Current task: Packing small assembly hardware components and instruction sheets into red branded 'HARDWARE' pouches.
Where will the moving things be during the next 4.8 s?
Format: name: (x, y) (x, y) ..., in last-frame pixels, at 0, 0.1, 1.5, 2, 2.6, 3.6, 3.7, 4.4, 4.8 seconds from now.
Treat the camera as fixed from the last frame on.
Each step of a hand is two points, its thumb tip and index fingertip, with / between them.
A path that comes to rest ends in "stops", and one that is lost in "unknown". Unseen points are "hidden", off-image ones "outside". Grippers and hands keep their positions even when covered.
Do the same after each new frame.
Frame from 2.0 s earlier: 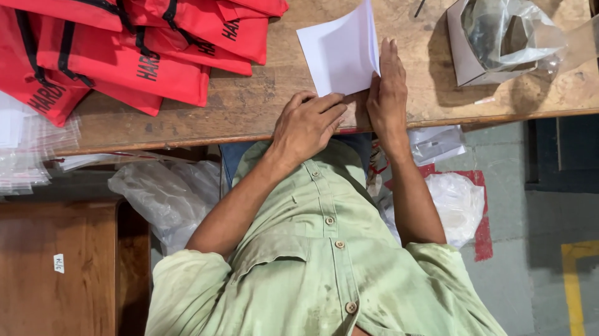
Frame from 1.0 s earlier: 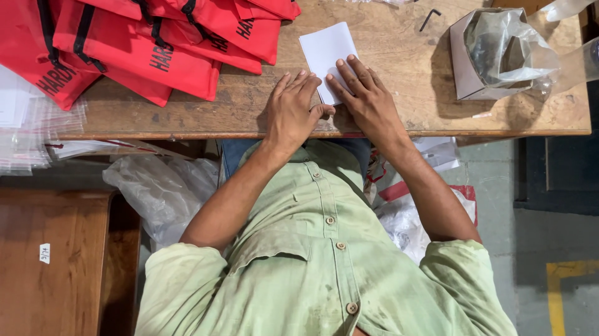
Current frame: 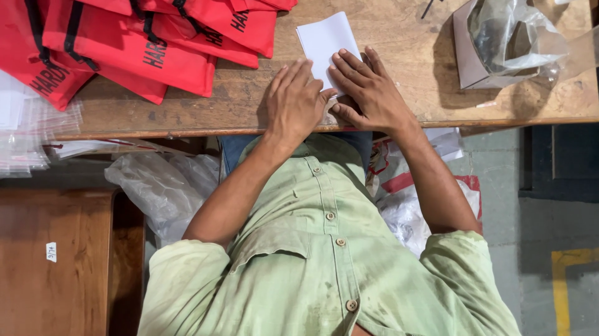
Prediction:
folded white instruction sheet: (328, 49) (328, 49) (330, 53) (331, 46) (322, 52) (318, 61) (320, 61) (364, 118) (424, 91)
red HARDWARE zipper pouch: hidden hidden hidden hidden hidden outside outside (340, 46) (328, 55)
left hand: (333, 94)/(321, 82) (332, 93)/(322, 83) (322, 90)/(327, 92) (327, 79)/(342, 46) (291, 43)/(286, 37) (294, 47)/(292, 39) (294, 47)/(292, 39) (346, 91)/(347, 81) (362, 78)/(359, 75)
right hand: (332, 105)/(332, 67) (334, 105)/(333, 67) (361, 98)/(363, 77) (358, 69)/(362, 65) outside outside outside (402, 104)/(433, 46) (440, 103)/(446, 85)

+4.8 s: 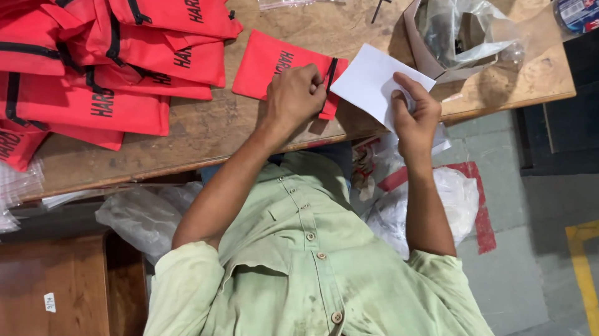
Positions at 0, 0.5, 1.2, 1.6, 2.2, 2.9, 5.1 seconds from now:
folded white instruction sheet: (379, 86) (356, 92) (345, 104) (346, 108) (337, 109) hidden hidden
red HARDWARE zipper pouch: (284, 73) (278, 74) (272, 70) (286, 74) (295, 86) (276, 74) (277, 69)
left hand: (319, 86)/(315, 84) (318, 83)/(311, 83) (320, 69)/(315, 67) (331, 90)/(332, 83) (337, 101)/(337, 92) (307, 94)/(309, 82) (307, 92)/(307, 79)
right hand: (396, 93)/(397, 75) (363, 106)/(366, 84) (351, 120)/(345, 104) (346, 109)/(342, 95) (337, 115)/(346, 93) (367, 22)/(380, 22) (444, 30)/(443, 25)

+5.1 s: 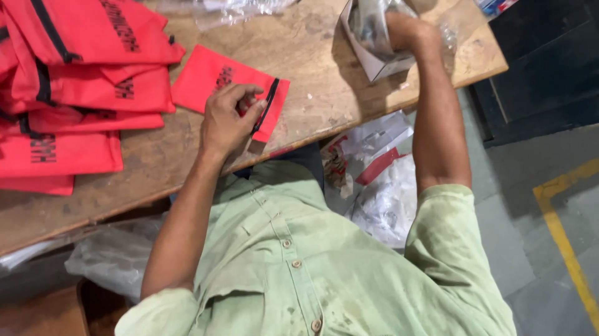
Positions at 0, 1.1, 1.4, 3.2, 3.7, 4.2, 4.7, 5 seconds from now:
red HARDWARE zipper pouch: (229, 89) (257, 106) stops
left hand: (261, 105)/(258, 93) (232, 73)/(246, 67) (197, 54)/(258, 51) (221, 65)/(253, 51) (230, 53)/(265, 46) (239, 52)/(261, 44) (234, 50)/(265, 46) (231, 53)/(265, 48)
right hand: (384, 21)/(383, 16) (396, 39)/(388, 32) (389, 65)/(381, 49) (392, 6)/(387, 9) (273, 45)/(260, 39) (268, 40)/(264, 41) (264, 41)/(263, 49) (263, 44)/(260, 50)

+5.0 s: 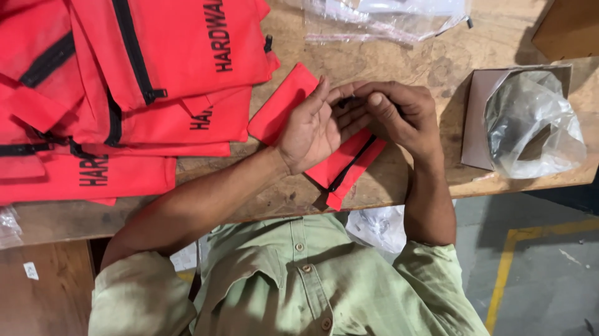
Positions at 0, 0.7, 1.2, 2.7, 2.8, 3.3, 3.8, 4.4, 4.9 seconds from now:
handful of small black screws: (344, 102) (350, 101) (350, 108) (349, 109) (348, 109) (357, 102) (372, 106) (365, 106) (358, 104)
left hand: (320, 76)/(367, 85) (320, 77)/(369, 84) (317, 80)/(356, 93) (320, 84)/(366, 90) (319, 81)/(366, 87) (328, 71)/(376, 80) (349, 79)/(393, 88) (332, 73)/(384, 87) (328, 74)/(378, 84)
right hand: (371, 98)/(360, 95) (409, 76)/(400, 45) (378, 111)/(368, 78) (543, 147)/(536, 133) (539, 142)/(531, 137) (527, 133)/(526, 130) (533, 136)/(530, 138) (408, 113)/(414, 102) (426, 88)/(422, 84)

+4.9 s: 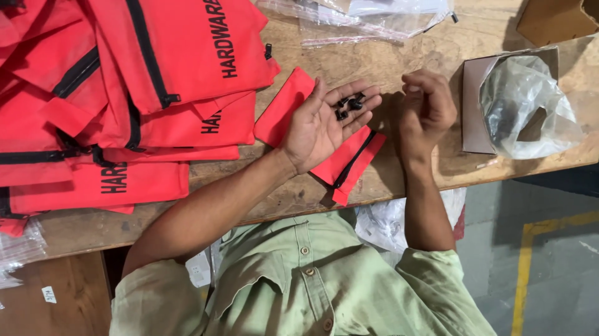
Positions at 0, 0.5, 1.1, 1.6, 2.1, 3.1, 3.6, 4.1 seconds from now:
right hand: (413, 84)/(408, 80) (397, 102)/(397, 93) (364, 135)/(352, 119) (360, 113)/(365, 101) (371, 105)/(374, 97) (370, 125)/(359, 103) (365, 129)/(350, 117) (393, 118)/(406, 87)

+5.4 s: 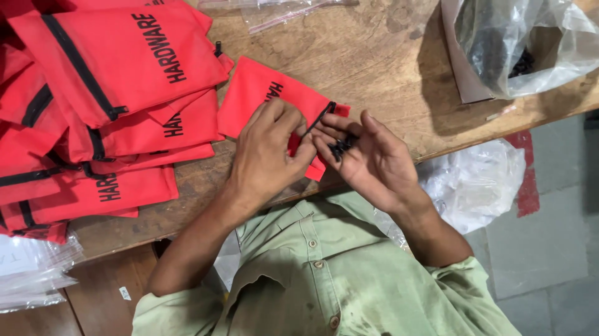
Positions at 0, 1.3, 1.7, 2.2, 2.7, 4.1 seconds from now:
red HARDWARE zipper pouch: (279, 110) (300, 59) (297, 70) (297, 78) stops
left hand: (307, 138)/(296, 128) (299, 75)/(287, 67) (287, 70)/(278, 63) (280, 127)/(281, 113) (281, 139)/(273, 125) (288, 150)/(295, 142)
right hand: (369, 113)/(329, 120) (339, 93)/(315, 71) (384, 151)/(377, 135) (308, 154)/(296, 134) (296, 137)/(299, 131) (319, 131)/(320, 118)

